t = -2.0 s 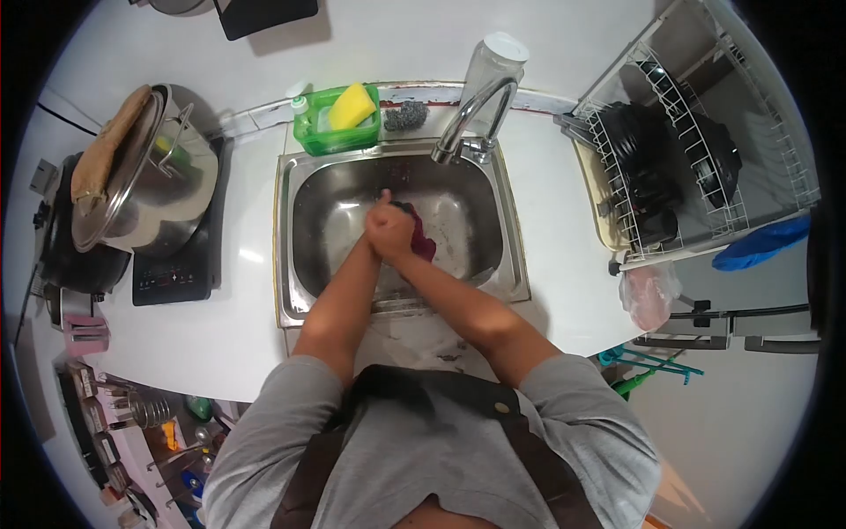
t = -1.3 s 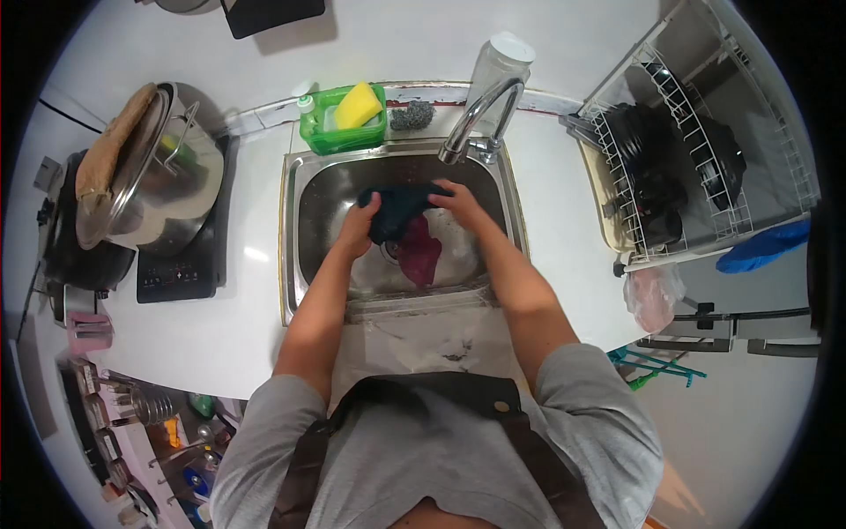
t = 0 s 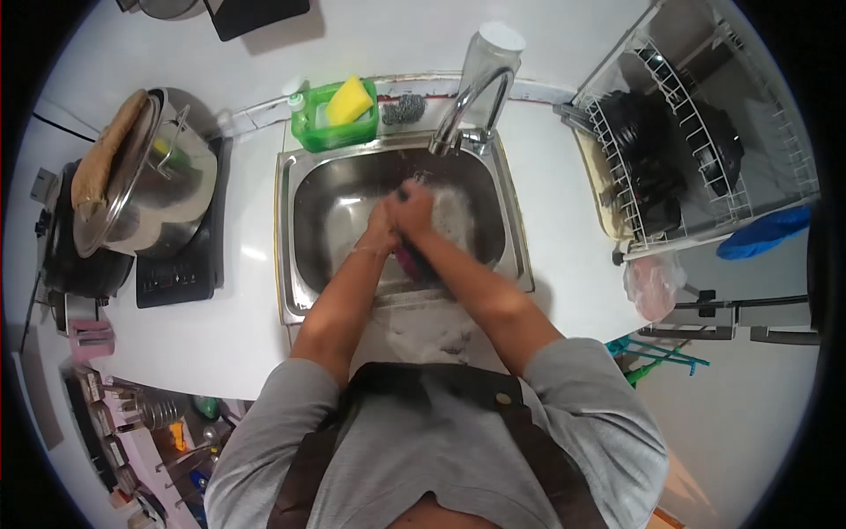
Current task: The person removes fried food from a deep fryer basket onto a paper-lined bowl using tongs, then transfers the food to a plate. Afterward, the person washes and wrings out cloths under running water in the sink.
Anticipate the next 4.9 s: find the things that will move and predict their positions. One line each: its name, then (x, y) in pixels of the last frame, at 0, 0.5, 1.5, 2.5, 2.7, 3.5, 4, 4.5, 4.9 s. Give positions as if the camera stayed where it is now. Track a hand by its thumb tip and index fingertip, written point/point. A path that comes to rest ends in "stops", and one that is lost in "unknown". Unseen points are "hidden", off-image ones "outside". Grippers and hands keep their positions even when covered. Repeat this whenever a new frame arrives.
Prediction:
dark teal cloth: (407, 231) (405, 239) hidden (393, 207) (387, 205) (387, 201) (407, 219) (392, 214) (405, 234)
left hand: (403, 194)/(415, 201) (404, 196)/(415, 205) (399, 187)/(412, 191) (367, 181)/(377, 187) (382, 189)/(396, 191) (354, 173)/(379, 184) (401, 191)/(415, 199) (403, 205)/(416, 204) (410, 204)/(419, 206)
right hand: (396, 190)/(404, 192) (405, 184)/(407, 192) (370, 211)/(379, 211) (414, 189)/(410, 187) (391, 187)/(395, 190) (375, 204)/(378, 193) (406, 184)/(418, 182) (381, 216)/(387, 210) (404, 197)/(410, 192)

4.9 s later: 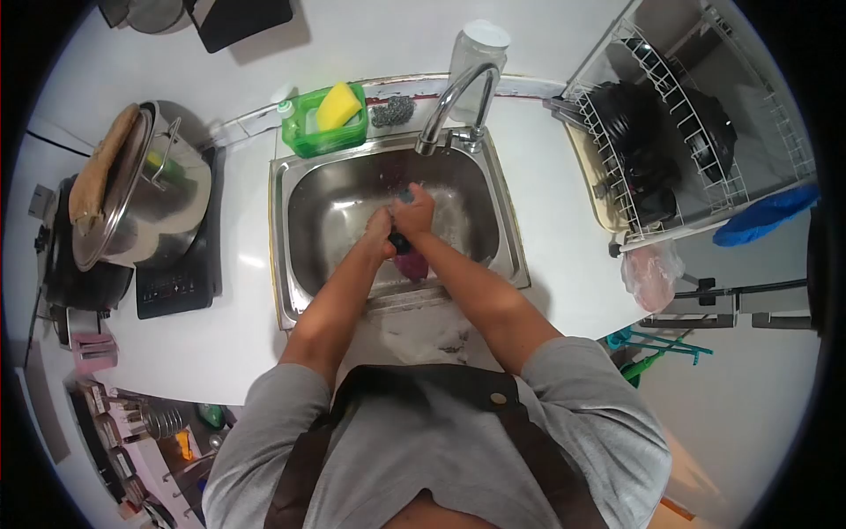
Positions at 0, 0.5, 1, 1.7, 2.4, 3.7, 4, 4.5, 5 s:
dark teal cloth: (399, 235) (380, 203) (409, 224) (395, 241) (393, 213) (401, 212) (390, 217) (401, 241) (383, 205)
left hand: (402, 205)/(411, 207) (366, 195)/(377, 204) (390, 193)/(396, 208) (389, 186)/(404, 197) (342, 180)/(371, 186) (367, 180)/(371, 180) (350, 180)/(376, 182) (395, 206)/(411, 209) (351, 181)/(380, 183)
right hand: (396, 198)/(402, 193) (368, 203)/(376, 207) (402, 180)/(407, 187) (377, 198)/(380, 202) (421, 177)/(421, 179) (382, 199)/(382, 189) (398, 187)/(397, 185) (392, 184)/(402, 193) (384, 194)/(383, 191)

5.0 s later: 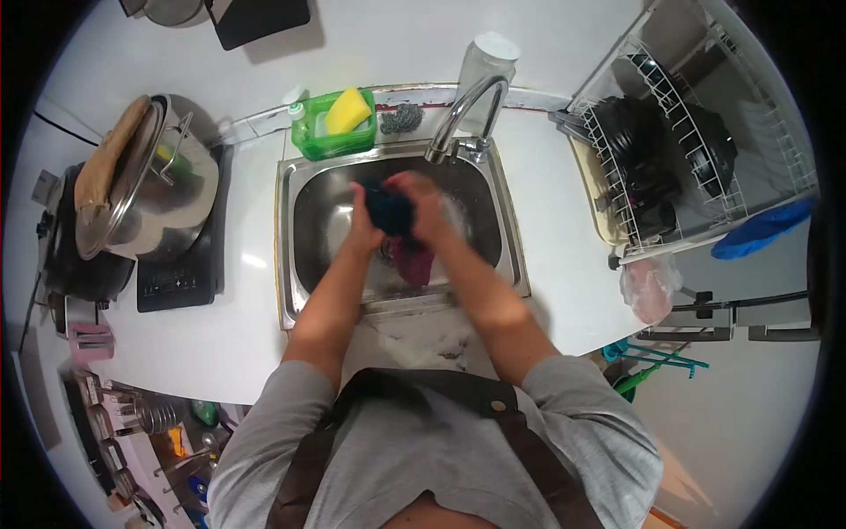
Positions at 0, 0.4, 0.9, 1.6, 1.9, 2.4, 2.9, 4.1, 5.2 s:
dark teal cloth: (389, 210) (416, 266) (392, 216) (398, 220) (386, 220) (396, 244) (377, 218) (347, 287) (327, 289)
magenta cloth: (412, 261) (412, 261) (412, 261) (412, 261) (412, 261) (412, 261) (412, 261) (404, 253) (398, 215)
left hand: (358, 186)/(386, 189) (383, 196)/(412, 206) (368, 199)/(375, 192) (388, 199)/(394, 199) (349, 194)/(377, 200) (388, 213)/(400, 214) (346, 197)/(362, 199) (371, 249)/(360, 230) (407, 219)/(412, 212)
right hand: (391, 200)/(390, 196) (370, 213)/(380, 213) (392, 202)/(399, 190) (388, 219)/(388, 205) (403, 195)/(409, 191) (394, 210)/(399, 209) (393, 217)/(395, 192) (396, 230)/(404, 222) (414, 158)/(410, 164)

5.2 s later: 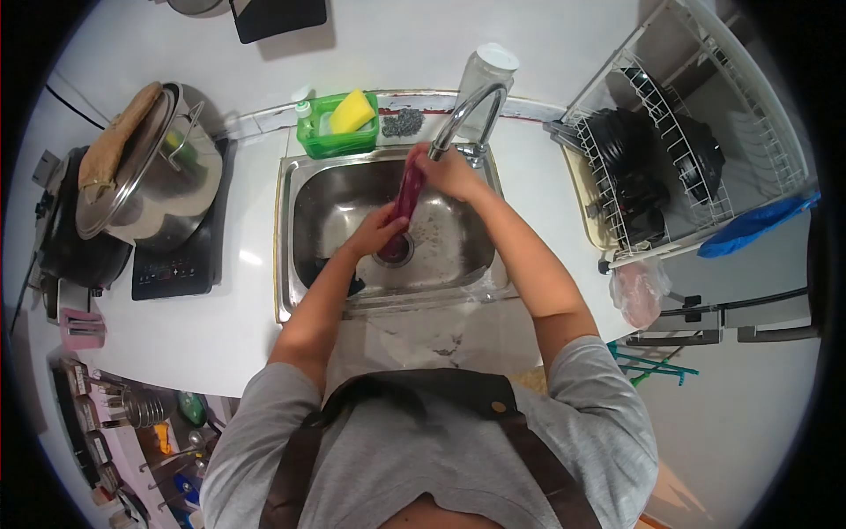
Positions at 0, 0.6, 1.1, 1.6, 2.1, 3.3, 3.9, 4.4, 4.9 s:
magenta cloth: (406, 201) (407, 250) (428, 213) (395, 226) (385, 228) (401, 244) (406, 243) (418, 239) (416, 243)
left hand: (405, 217)/(410, 211) (403, 199)/(422, 201) (366, 196)/(389, 195) (392, 209)/(396, 214) (408, 208)/(413, 215) (397, 208)/(411, 209) (398, 201)/(417, 206) (379, 198)/(393, 206) (411, 200)/(417, 209)
right hand: (416, 157)/(412, 164) (388, 205)/(395, 209) (443, 204)/(439, 198) (409, 193)/(414, 204) (395, 201)/(398, 207) (399, 196)/(404, 198) (383, 205)/(385, 202) (385, 206)/(385, 213) (417, 192)/(416, 197)

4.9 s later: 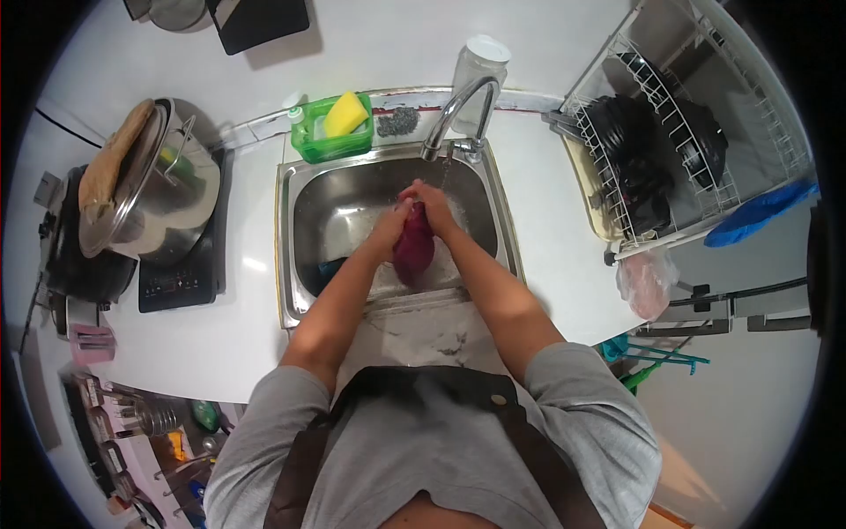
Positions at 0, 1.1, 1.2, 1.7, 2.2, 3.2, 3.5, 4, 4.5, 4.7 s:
magenta cloth: (412, 245) (397, 227) (385, 234) (402, 238) (404, 248) (413, 248) (402, 213) (406, 240) (403, 262) (396, 245)
left hand: (409, 200)/(416, 209) (360, 190)/(382, 195) (368, 199)/(386, 203) (399, 231)/(410, 230) (396, 216)/(401, 219) (401, 206)/(415, 211) (378, 193)/(397, 198) (404, 213)/(412, 214) (405, 204)/(426, 216) (399, 199)/(414, 210)
right hand: (415, 192)/(414, 197) (399, 208)/(397, 210) (385, 206)/(388, 210) (377, 201)/(388, 199) (384, 247)/(381, 213) (404, 193)/(411, 200) (403, 196)/(402, 211) (403, 199)/(408, 207) (380, 220)/(389, 216) (397, 221)/(399, 203)

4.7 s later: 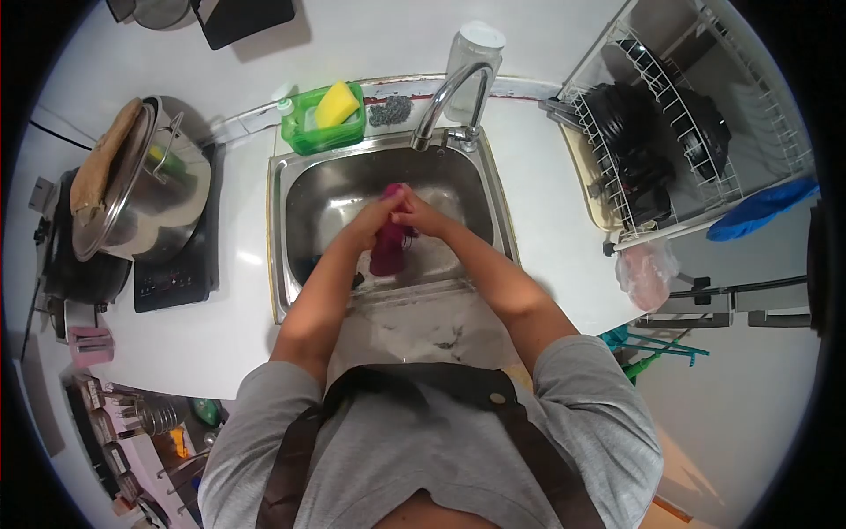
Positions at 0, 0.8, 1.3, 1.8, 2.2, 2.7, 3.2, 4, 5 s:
magenta cloth: (390, 237) (406, 227) (385, 202) (402, 223) (406, 228) (414, 227) (414, 233) (400, 239) (401, 238)
left hand: (391, 190)/(407, 201) (396, 190)/(406, 203) (351, 176)/(368, 186) (393, 193)/(401, 199) (428, 186)/(427, 182) (423, 192)/(427, 182) (436, 195)/(436, 188) (396, 196)/(405, 202) (409, 209)/(412, 204)
right hand: (390, 213)/(392, 193) (402, 191)/(408, 196) (382, 198)/(385, 186) (405, 188)/(414, 188) (406, 163)/(403, 172) (396, 185)/(392, 175) (396, 183)/(410, 179) (384, 181)/(396, 188) (388, 219)/(384, 201)

